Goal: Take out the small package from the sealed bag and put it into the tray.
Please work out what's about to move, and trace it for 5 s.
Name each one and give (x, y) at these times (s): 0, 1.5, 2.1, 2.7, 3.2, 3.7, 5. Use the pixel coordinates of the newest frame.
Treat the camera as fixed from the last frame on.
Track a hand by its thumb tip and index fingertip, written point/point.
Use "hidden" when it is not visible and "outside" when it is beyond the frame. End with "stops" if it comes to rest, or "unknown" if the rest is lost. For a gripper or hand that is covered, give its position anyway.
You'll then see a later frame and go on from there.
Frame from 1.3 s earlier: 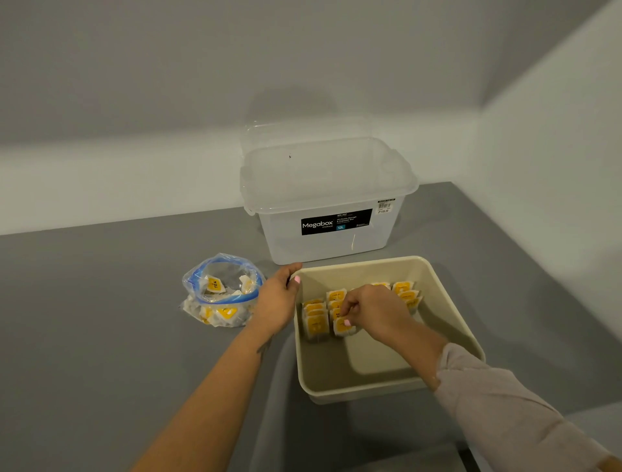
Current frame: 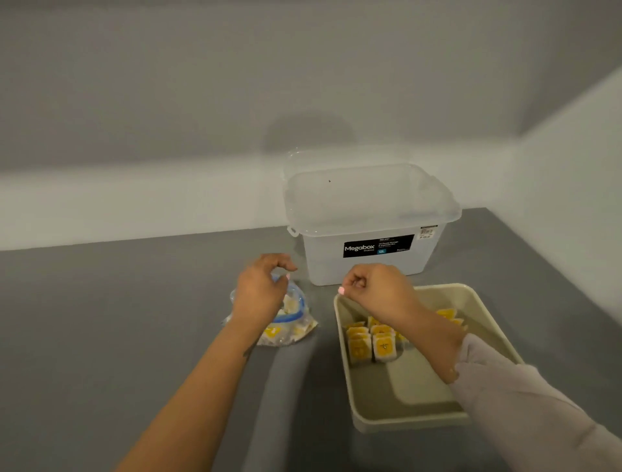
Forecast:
tea bag with yellow tag: hidden (272, 266) (253, 266) (252, 265) (255, 265) (277, 253) (347, 270)
tea bag with yellow tag: hidden hidden hidden (268, 296) (268, 291) (290, 274) (409, 344)
left hand: (285, 276)/(296, 268) (257, 271)/(266, 260) (249, 267)/(252, 253) (248, 265)/(249, 256) (250, 267)/(253, 257) (275, 257)/(275, 248) (354, 281)/(343, 261)
right hand: (340, 287)/(345, 290) (268, 267)/(270, 266) (274, 297)/(282, 293) (268, 286)/(268, 287) (267, 288)/(269, 289) (294, 270)/(290, 265) (416, 330)/(410, 334)

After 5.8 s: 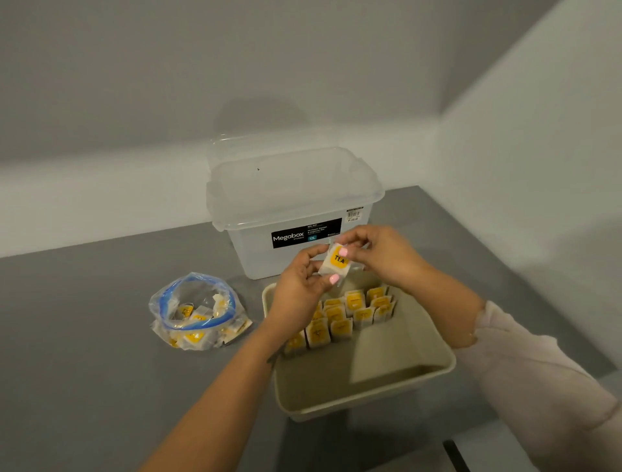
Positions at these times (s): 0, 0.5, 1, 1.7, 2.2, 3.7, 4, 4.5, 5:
clear zip bag with blue seal: (197, 312) (197, 312) (197, 312) (197, 312) (197, 312) (197, 312) (197, 312) (206, 313) (215, 314)
tea bag with yellow tag: (336, 263) (374, 307) (365, 326) stops
left hand: (337, 277)/(330, 247) (295, 270)/(300, 256) (293, 282)/(297, 266) (293, 283)/(296, 266) (294, 284)/(296, 266) (264, 273)/(267, 257) (185, 276)/(192, 263) (181, 314)/(186, 282) (196, 330)/(185, 282)
right hand: (337, 250)/(333, 243) (377, 297)/(369, 296) (371, 316)/(359, 314) (366, 305)/(362, 297) (363, 307)/(357, 298) (319, 280)/(327, 277) (253, 273)/(259, 271) (208, 298)/(222, 283) (212, 297)/(223, 279)

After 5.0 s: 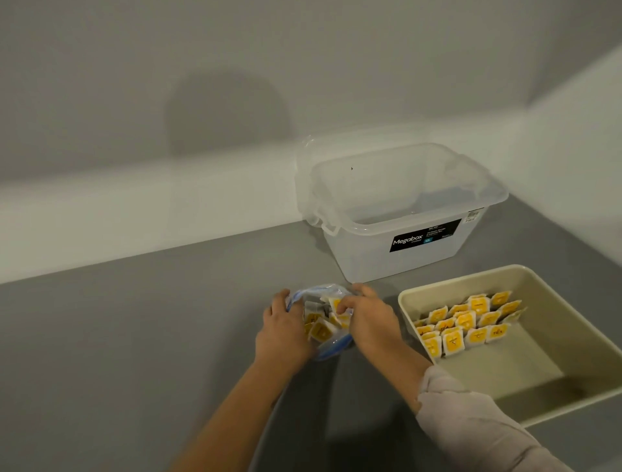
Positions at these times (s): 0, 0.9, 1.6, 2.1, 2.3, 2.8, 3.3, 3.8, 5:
tea bag with yellow tag: hidden (313, 286) (300, 288) (291, 271) (282, 265) (297, 267) (299, 269) (337, 259) (472, 253)
tea bag with yellow tag: hidden hidden hidden (324, 309) (322, 286) (304, 278) (310, 279) (359, 259) (517, 243)
left hand: (324, 340)/(303, 290) (316, 290)/(311, 281) (301, 283)/(299, 286) (285, 271)/(290, 285) (279, 267)/(284, 277) (304, 271)/(311, 272) (296, 270)/(317, 279) (342, 266)/(358, 264) (492, 252)/(488, 268)
right hand: (342, 305)/(345, 286) (315, 283)/(318, 280) (318, 321)/(319, 315) (329, 307)/(331, 304) (328, 290)/(335, 285) (307, 277)/(308, 280) (303, 281)/(309, 268) (364, 251)/(360, 252) (503, 237)/(509, 235)

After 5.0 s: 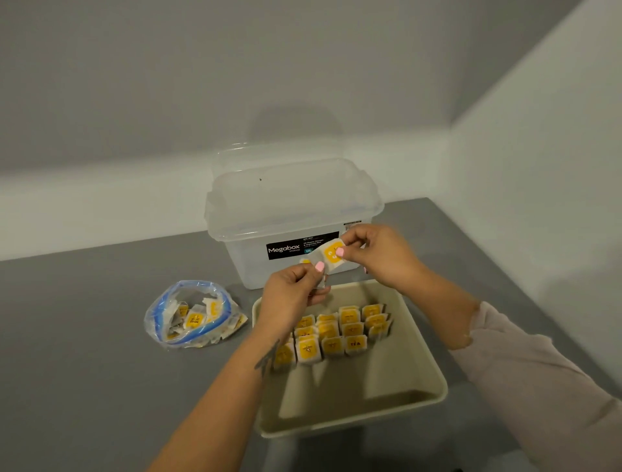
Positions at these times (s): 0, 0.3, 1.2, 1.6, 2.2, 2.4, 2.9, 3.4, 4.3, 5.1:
tea bag with yellow tag: (307, 263) (312, 276) (307, 284) (310, 286) (315, 284) (319, 283) (362, 295) (388, 334) (385, 349) (388, 347)
tea bag with yellow tag: (329, 255) (351, 269) (382, 339) stops
left hand: (321, 263)/(326, 278) (320, 280)/(326, 270) (310, 290)/(316, 270) (315, 292)/(320, 272) (320, 288)/(326, 270) (320, 288)/(331, 271) (363, 304)/(349, 272) (356, 320)/(352, 293) (341, 313)/(342, 289) (310, 299)/(316, 281)
right hand: (335, 249)/(337, 247) (359, 265)/(358, 261) (389, 325)/(388, 323) (385, 324)/(385, 322) (382, 317)/(377, 315) (385, 307)/(379, 309) (360, 285)/(351, 271) (388, 309)/(380, 310) (385, 331)/(385, 327) (349, 298)/(356, 293)

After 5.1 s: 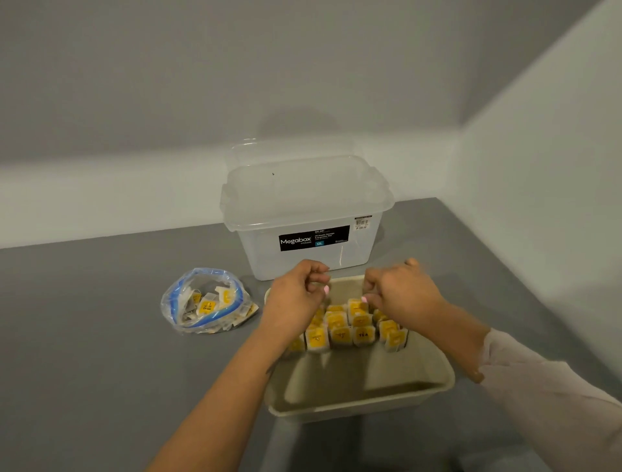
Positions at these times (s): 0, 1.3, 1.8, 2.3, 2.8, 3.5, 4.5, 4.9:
bunch of tea bags: hidden hidden hidden (213, 270) (180, 254) (186, 250) (180, 241) (189, 243)
tea bag with yellow tag: hidden hidden hidden hidden hidden (177, 254) (202, 239) (205, 244)
left hand: (321, 287)/(328, 270) (186, 291)/(194, 262) (193, 292)/(198, 262) (183, 244)/(190, 240) (167, 233)/(210, 246) (194, 242)/(198, 231) (193, 231)/(197, 222) (207, 246)/(201, 226)
right hand: (359, 288)/(365, 284) (212, 299)/(220, 295) (220, 302)/(230, 294) (216, 274)/(212, 263) (187, 253)/(177, 250) (192, 258)/(199, 247) (217, 239)/(216, 238) (219, 245)/(220, 239)

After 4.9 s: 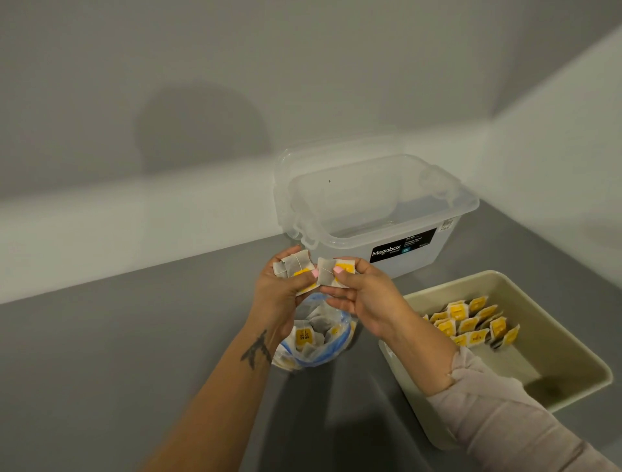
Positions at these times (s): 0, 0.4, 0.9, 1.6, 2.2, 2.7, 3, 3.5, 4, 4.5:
bunch of tea bags: (296, 271) (325, 278) (399, 288) (421, 321) (420, 319) (421, 319) (429, 319) (434, 322) (441, 322) (411, 321)
tea bag with yellow tag: (336, 272) (371, 279) (462, 281) (516, 344) (502, 351) (500, 349) (520, 355) stops
tea bag with yellow tag: hidden hidden hidden (432, 329) (431, 327) (432, 326) (437, 318) (450, 310) (463, 297) (476, 315)
left hand: (318, 271)/(307, 250) (355, 275)/(336, 259) (428, 285)/(402, 262) (434, 307)/(419, 296) (436, 306)/(414, 294) (434, 305)/(419, 296) (411, 299)/(430, 296) (421, 301)/(434, 291) (458, 302)/(437, 294) (393, 297)/(406, 296)
right hand: (331, 269)/(329, 262) (347, 277)/(348, 269) (442, 273)/(445, 268) (502, 333)/(494, 335) (491, 345)/(484, 346) (487, 344)/(481, 339) (474, 308)/(485, 311) (461, 311)/(471, 315) (472, 290)/(464, 278) (479, 306)/(484, 303)

